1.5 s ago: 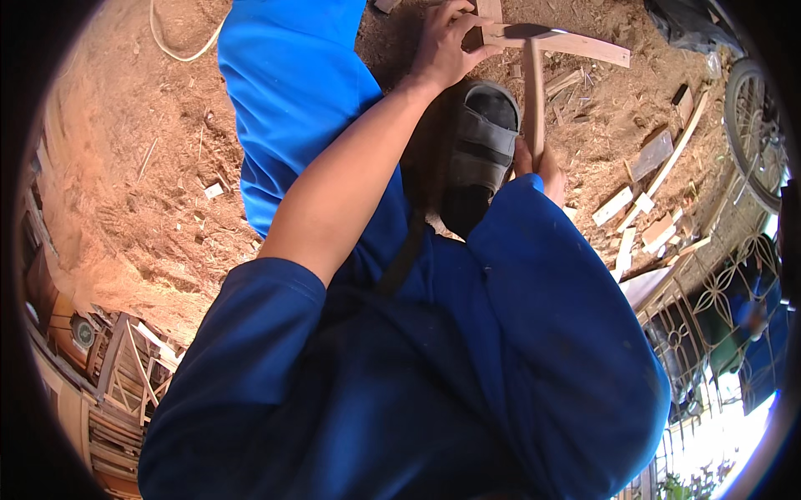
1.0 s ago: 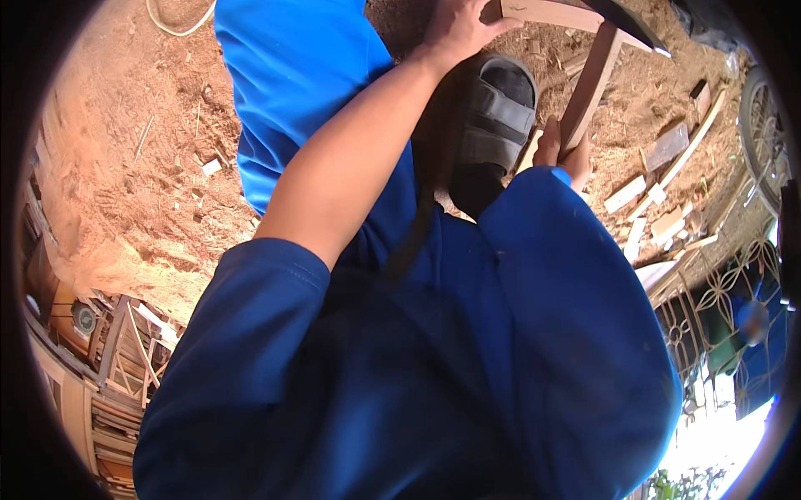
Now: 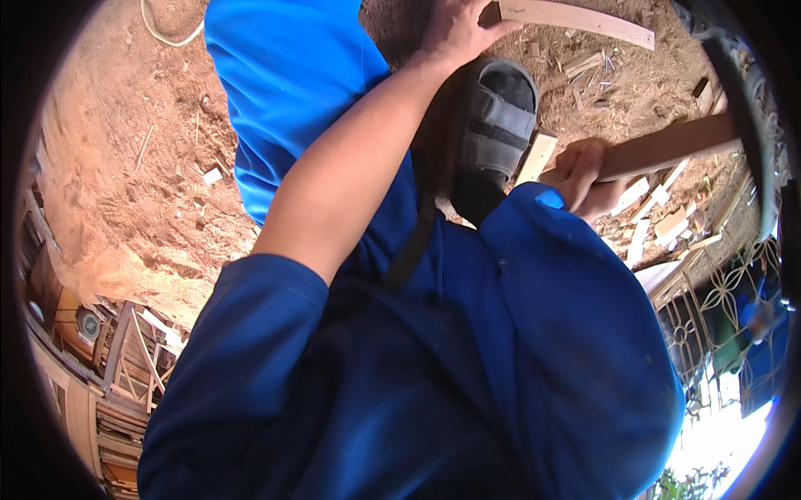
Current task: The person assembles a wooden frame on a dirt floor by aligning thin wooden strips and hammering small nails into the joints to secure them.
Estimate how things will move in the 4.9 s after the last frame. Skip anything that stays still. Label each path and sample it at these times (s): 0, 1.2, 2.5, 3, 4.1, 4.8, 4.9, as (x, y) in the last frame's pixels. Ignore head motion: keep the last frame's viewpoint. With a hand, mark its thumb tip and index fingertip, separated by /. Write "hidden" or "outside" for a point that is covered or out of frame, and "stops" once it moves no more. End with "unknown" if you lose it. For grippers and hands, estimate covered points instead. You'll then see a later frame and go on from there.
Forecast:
hammer with wooden handle: (663, 146) (606, 82) (682, 186) (626, 99) (605, 123) (620, 134) (626, 138)
L-shaped wooden frame: (512, 10) (514, 5) (512, 10) (512, 10) outside (622, 11) (590, 6)
left hand: (519, 25)/outside (517, 20)/outside outside outside outside (673, 23)/outside (635, 9)/outside
right hand: (589, 117)/(583, 116) (562, 114)/(558, 119) (578, 133)/(571, 140) (573, 125)/(570, 133) (582, 141)/(571, 151) (600, 148)/(586, 157) (608, 152)/(592, 162)

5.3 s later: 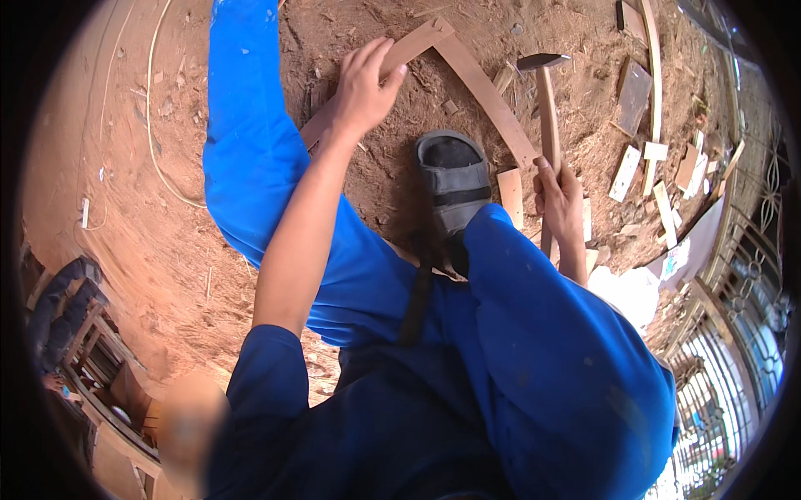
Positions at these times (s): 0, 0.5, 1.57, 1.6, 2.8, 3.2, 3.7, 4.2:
hammer with wooden handle: (549, 135) (515, 85) (565, 94) (570, 100) (488, 80) (472, 80) (505, 61) (451, 85)
L-shaped wooden frame: (438, 30) (439, 31) (436, 27) (440, 27) (409, 34) stops
left hand: (406, 65)/(390, 38) (397, 63)/(389, 35) (430, 72)/(410, 52) (436, 73)/(415, 55) (444, 106)/(414, 58) stops
right hand: (546, 162)/(540, 177) (510, 108)/(498, 121) (558, 112)/(545, 120) (561, 114)/(549, 122) (486, 109)/(480, 117) (468, 111)/(464, 113) (489, 105)/(491, 99) (456, 125)/(464, 99)

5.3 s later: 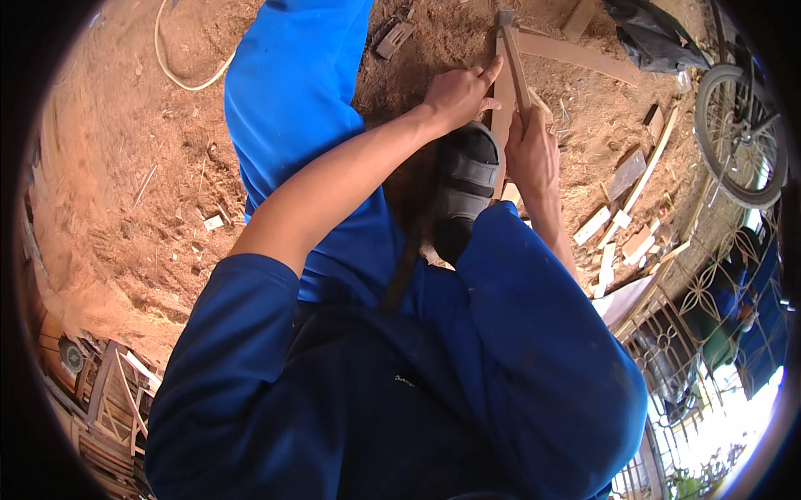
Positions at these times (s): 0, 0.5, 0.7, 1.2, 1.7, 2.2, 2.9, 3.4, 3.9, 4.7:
hammer with wooden handle: (521, 87) (524, 98) (544, 93) (534, 111) (581, 166) (577, 156) (576, 170) stops
L-shaped wooden frame: (507, 37) (509, 41) (510, 40) (507, 39) (501, 34) (508, 32) outside (511, 57) (445, 70) (455, 75)
left hand: (502, 108)/(502, 62) (504, 106)/(500, 60) (503, 108)/(498, 62) (503, 94)/(498, 56) (514, 46)/(504, 24) (522, 36)/(515, 25) unknown
right hand: (519, 118)/(530, 115) (524, 125)/(534, 126) (531, 123)/(537, 121) (528, 135)/(537, 134) (566, 177)/(572, 179) (561, 175)/(574, 172) (528, 152)/(542, 144) (520, 148)/(526, 143) (528, 114)/(509, 110) (534, 116)/(530, 116)

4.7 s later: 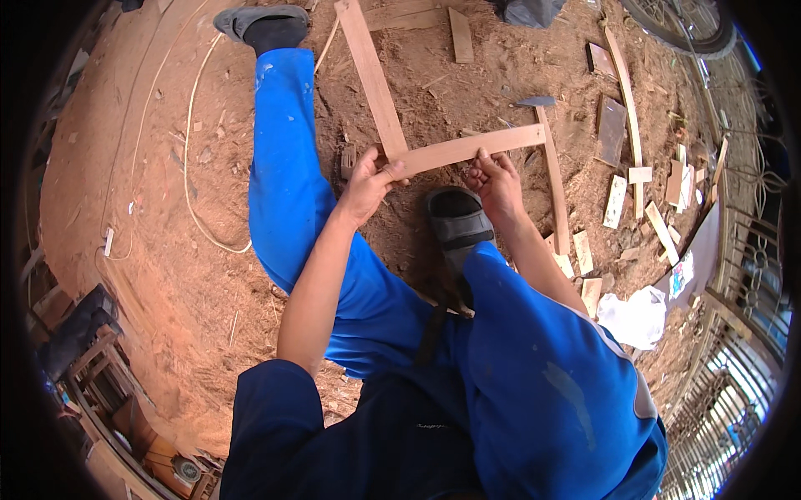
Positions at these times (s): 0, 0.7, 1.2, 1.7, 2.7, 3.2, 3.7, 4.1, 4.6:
L-shaped wooden frame: (400, 165) (394, 179) (385, 173) (388, 171) (366, 164) (389, 165) (412, 168) (402, 167) (391, 169)
pale wooden block with holes: (515, 239) (515, 239) (515, 239) (515, 239) (515, 239) (517, 241) (514, 190) (539, 181) (542, 183)
left hand: (401, 160)/(405, 147) (389, 137)/(399, 155) (371, 133)/(384, 143) (377, 129)/(395, 146) (365, 134)/(373, 113) (391, 135)/(399, 118) (412, 147)/(418, 149) (404, 146)/(408, 152) (394, 147)/(397, 154)
right hand: (485, 151)/(482, 153) (463, 146)/(452, 145) (456, 150)/(446, 151) (463, 149)/(448, 149) (473, 209)/(471, 207) (510, 250)/(532, 239) (532, 198)/(539, 191) (562, 217)/(579, 216) (595, 210)/(602, 214)

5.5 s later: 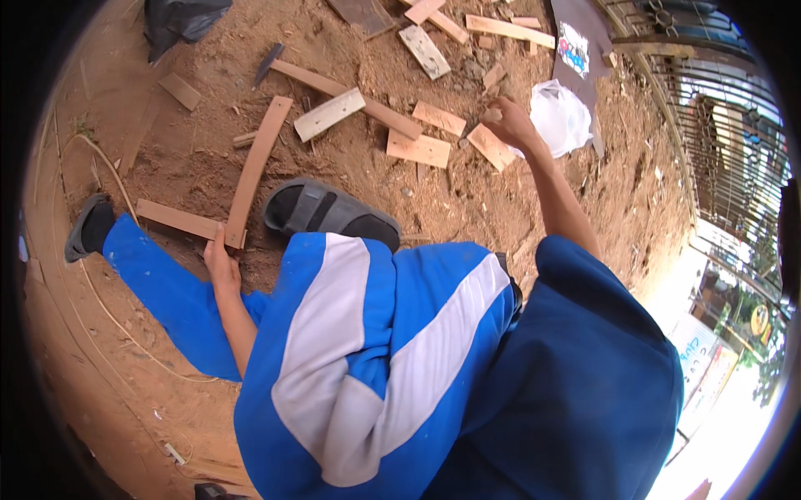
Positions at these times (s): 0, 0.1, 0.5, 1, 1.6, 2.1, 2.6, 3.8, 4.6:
L-shaped wooden frame: (234, 235) (234, 236) (238, 232) (248, 228) (259, 224) (277, 220) (273, 224) (266, 165) (295, 138)
thin wooden strip: (509, 30) (509, 30) (509, 30) (523, 34) outside (157, 151) (191, 158) (117, 227) (157, 224)
pale wooden block with holes: (329, 114) (329, 114) (329, 114) (329, 114) (329, 114) (329, 114) (329, 114) (329, 114) (346, 110)
small tan wooden block: (491, 147) (490, 145) (473, 192) (473, 192) (473, 192) hidden hidden hidden hidden
left hand: (222, 227)/(230, 227) (221, 222)/(228, 222) (226, 221)/(233, 220) (238, 219)/(244, 218) (247, 213)/(240, 213) (264, 219)/(267, 225) (194, 215)/(188, 223) (157, 274)/(156, 269) (196, 256)/(197, 253)
right hand: (486, 118)/(494, 106) (489, 157)/(495, 136) (473, 137)/(486, 135) (488, 32)/(484, 19) outside (167, 213)/(156, 210) (262, 221)/(251, 195) (267, 179)/(247, 173) (311, 106)/(319, 108)

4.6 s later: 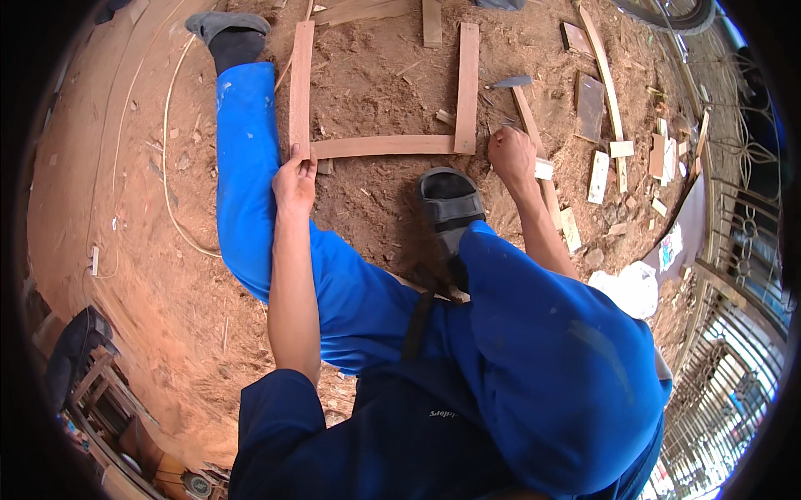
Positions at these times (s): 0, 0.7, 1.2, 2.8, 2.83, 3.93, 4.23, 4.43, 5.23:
L-shaped wooden frame: (464, 144) (464, 143) (481, 138) (482, 141) (482, 141) (498, 136) (496, 140) (498, 145) (499, 146)
thin wooden strip: (300, 87) (306, 94) (313, 99) (322, 100) (324, 100) (332, 115) (333, 116) (337, 117) (340, 115)
pale wooden block with holes: (528, 166) (511, 165) (522, 211) (501, 221) stops
left hand: (299, 145)/(300, 143) (315, 146)/(304, 145) (330, 150)/(319, 147) (342, 158)/(338, 155) (343, 159)/(339, 155) (360, 162)/(330, 150) (366, 177)/(329, 144) stops
right hand: (500, 136)/(501, 142) (508, 158)/(512, 153) (520, 200)/(524, 197) (341, 164)/(335, 157) (342, 165)/(337, 157) (482, 115)/(511, 93) (483, 123)/(506, 101) (485, 127)/(507, 104) (486, 137)/(510, 107)

